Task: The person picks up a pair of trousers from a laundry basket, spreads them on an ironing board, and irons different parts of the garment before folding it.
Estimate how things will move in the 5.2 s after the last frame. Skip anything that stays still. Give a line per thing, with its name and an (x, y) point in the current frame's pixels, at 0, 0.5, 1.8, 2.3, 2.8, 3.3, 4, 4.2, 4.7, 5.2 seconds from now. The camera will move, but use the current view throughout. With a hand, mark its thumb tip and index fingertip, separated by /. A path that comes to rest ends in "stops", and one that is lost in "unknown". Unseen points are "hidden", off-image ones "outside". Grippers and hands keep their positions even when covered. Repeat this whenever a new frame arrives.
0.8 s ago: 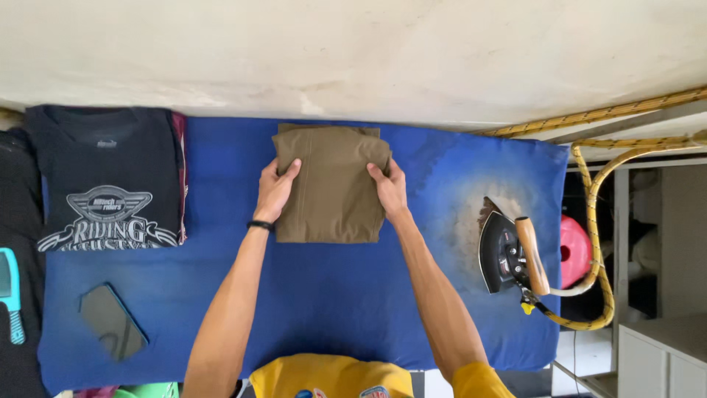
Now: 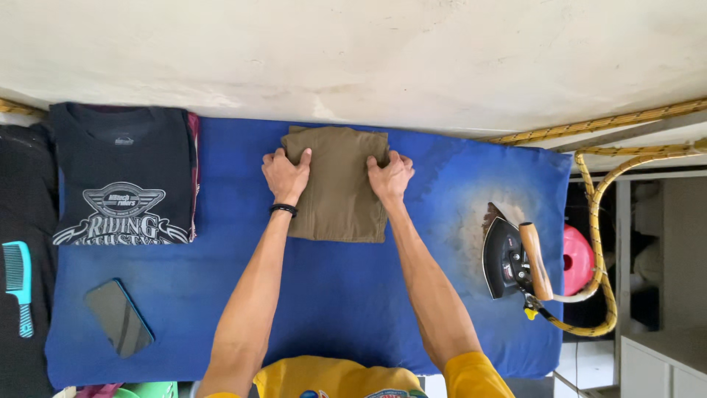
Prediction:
folded olive-brown trousers: (336, 185) (334, 174) (335, 181) (333, 180) (333, 181) (334, 183) (334, 183) (335, 184) (337, 185) (346, 257)
left hand: (310, 151)/(290, 153) (288, 180)/(275, 185) (293, 143)/(277, 140) (294, 138)/(289, 135) (296, 140)/(294, 134) (339, 168)/(341, 144) (242, 255)/(245, 245) (284, 228)/(271, 231) (298, 228)/(285, 228) (317, 307)/(300, 293)
right hand: (371, 159)/(386, 158) (382, 187)/(389, 191) (376, 155)/(399, 144) (378, 153)/(389, 148) (386, 164)/(394, 150) (341, 169)/(358, 142) (394, 232)/(395, 228) (373, 226)/(383, 230) (378, 235)/(390, 230) (477, 283)/(509, 279)

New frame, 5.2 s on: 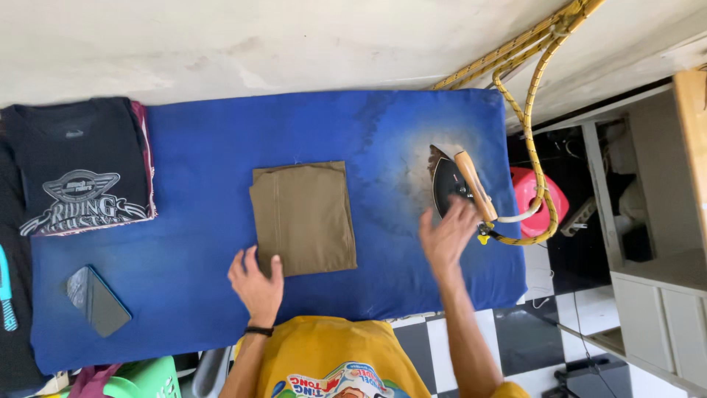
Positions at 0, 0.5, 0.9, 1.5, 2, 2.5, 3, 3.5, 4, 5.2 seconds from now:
folded olive-brown trousers: (304, 219) (304, 219) (304, 219) (304, 219) (304, 219) (304, 219) (304, 219) (304, 219) (304, 219) (56, 178)
black steam iron with wooden handle: (460, 190) (451, 200) (367, 221) (309, 205) (335, 232) (332, 246) (265, 216) (307, 227) (399, 189) (313, 183)
left hand: (277, 266)/(259, 256) (313, 258)/(302, 235) (190, 365)/(187, 353) (202, 389)/(200, 382) (267, 181)/(257, 180) (259, 187)/(255, 180) (166, 323)/(164, 317) (223, 288)/(223, 279) (267, 197)/(246, 200) outside
right hand: (425, 220)/(452, 211) (453, 187)/(462, 201) (366, 203)/(377, 222) (305, 184)/(324, 192) (338, 217)/(351, 231) (331, 234)/(345, 236) (260, 200)/(290, 180) (310, 208)/(338, 200) (401, 186)/(414, 185) (83, 164)/(106, 141)

